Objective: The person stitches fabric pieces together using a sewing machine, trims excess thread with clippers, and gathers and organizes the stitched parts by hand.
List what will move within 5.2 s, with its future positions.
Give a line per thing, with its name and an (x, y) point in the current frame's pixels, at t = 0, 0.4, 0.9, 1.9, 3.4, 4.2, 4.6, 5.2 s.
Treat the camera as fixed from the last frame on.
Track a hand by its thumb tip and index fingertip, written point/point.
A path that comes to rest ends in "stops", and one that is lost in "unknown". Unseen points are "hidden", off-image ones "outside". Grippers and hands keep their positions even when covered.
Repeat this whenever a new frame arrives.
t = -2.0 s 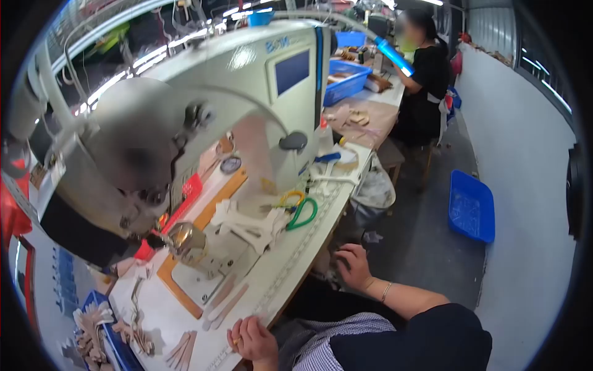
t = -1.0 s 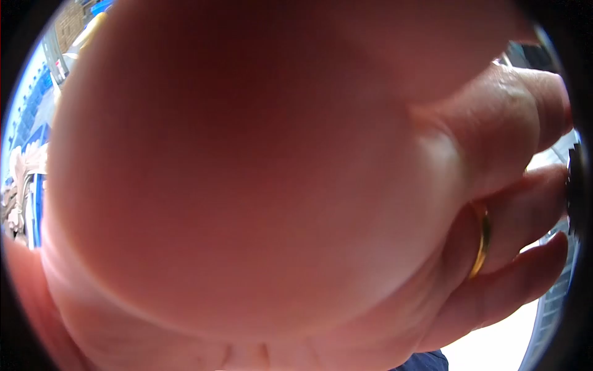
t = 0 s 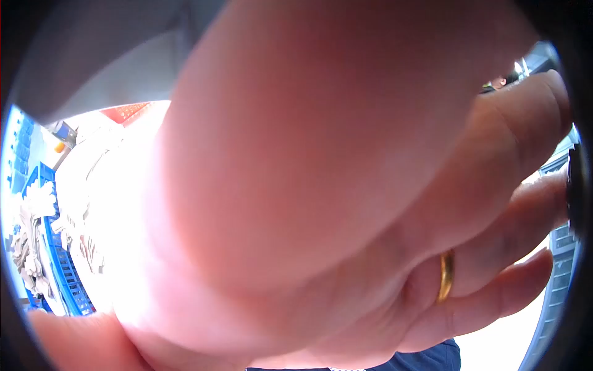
white forked fabric piece: (284, 119) (284, 119) (284, 119) (284, 119) (284, 119) (284, 119) (284, 119) (322, 81)
right hand: (314, 203)/(321, 196) (320, 204)/(328, 194) (322, 201)/(329, 187) (340, 198)/(341, 190) (320, 219)/(328, 209) (332, 253)/(327, 250) (312, 149)/(318, 138) (346, 115)/(353, 117)

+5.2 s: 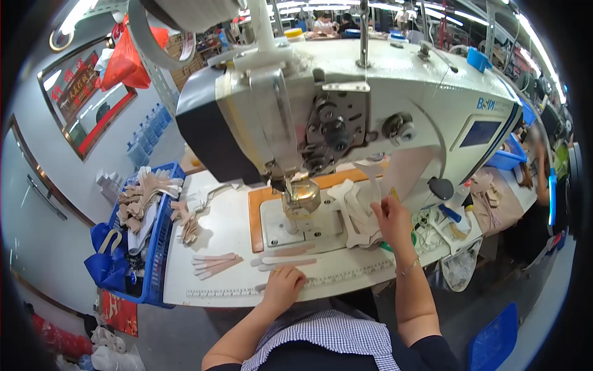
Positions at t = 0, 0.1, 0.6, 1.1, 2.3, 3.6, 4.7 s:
white forked fabric piece: (373, 181) (381, 183) (333, 197) (331, 197) (331, 208) (303, 193) (296, 193)
beige fabric strip: (269, 286) (284, 264) (288, 252) (283, 250) (296, 264) (284, 197) (276, 194)
left hand: (303, 279)/(302, 274) (299, 275)/(300, 271) (305, 267)/(307, 262) (300, 266)/(302, 261) (305, 268)/(305, 271) (286, 197)/(288, 198) (286, 195)/(286, 197)
right hand: (371, 209)/(379, 211) (367, 212)/(368, 217) (319, 238)/(314, 240) (312, 242)/(307, 240) (310, 266)/(310, 249) (309, 191)/(311, 183) (301, 197)/(302, 193)

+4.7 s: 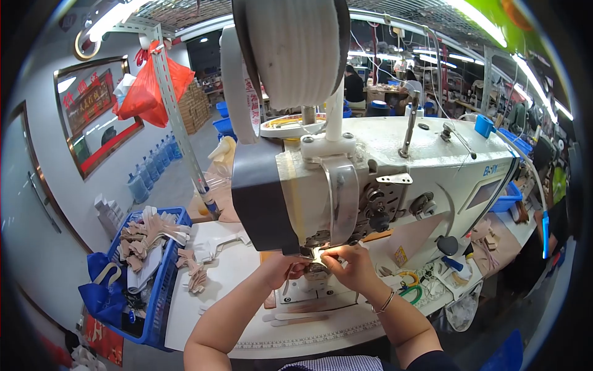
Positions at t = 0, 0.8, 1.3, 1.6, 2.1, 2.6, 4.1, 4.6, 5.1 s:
white forked fabric piece: (317, 256) (314, 260) (315, 260) (319, 259) (319, 275) (316, 273) (305, 271) (316, 265) (316, 263)
left hand: (307, 257)/(306, 260) (306, 251)/(306, 250) (303, 254)/(309, 256) (298, 276)/(307, 264) (315, 275)/(322, 269) (309, 273)/(319, 265) (303, 262)/(304, 258) (308, 268)/(304, 265) (305, 264)/(302, 261)
right hand: (323, 260)/(324, 257) (322, 266)/(322, 255) (325, 260)/(326, 253) (331, 258)/(329, 254) (326, 249)/(322, 236) (326, 244)/(325, 235) (335, 261)/(325, 253) (336, 275)/(331, 266) (337, 270)/(327, 260)

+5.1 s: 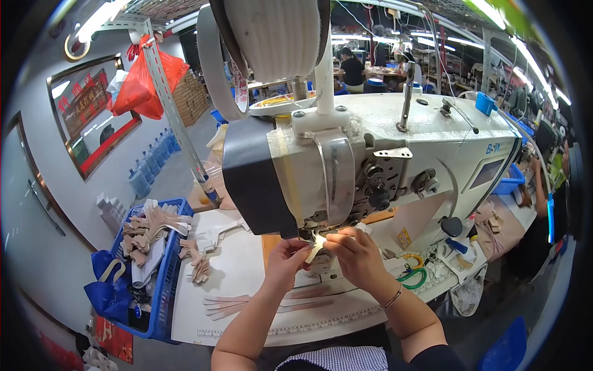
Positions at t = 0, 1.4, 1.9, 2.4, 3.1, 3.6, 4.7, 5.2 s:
white forked fabric piece: (317, 246) (316, 240) (324, 241) (251, 237) (299, 286) (308, 304) (298, 300) (321, 317)
beige fabric strip: hidden hidden hidden hidden (305, 339) (314, 354) (313, 337) (321, 334)
thread clippers: hidden hidden hidden (405, 276) (349, 317) (338, 322) (348, 315) (361, 279)
left hand: (306, 247)/(303, 245) (300, 247)/(304, 243) (306, 247)/(306, 245) (271, 240)/(271, 237) (315, 314)/(313, 301) (327, 330)/(323, 316) (320, 321)/(317, 312) (300, 330)/(302, 333)
right hand: (339, 253)/(328, 243) (332, 252)/(327, 244) (399, 252)/(398, 246) (414, 269)/(415, 262) (347, 326)/(356, 313) (339, 330)/(349, 320) (348, 323)/(355, 313) (362, 286)/(359, 281)

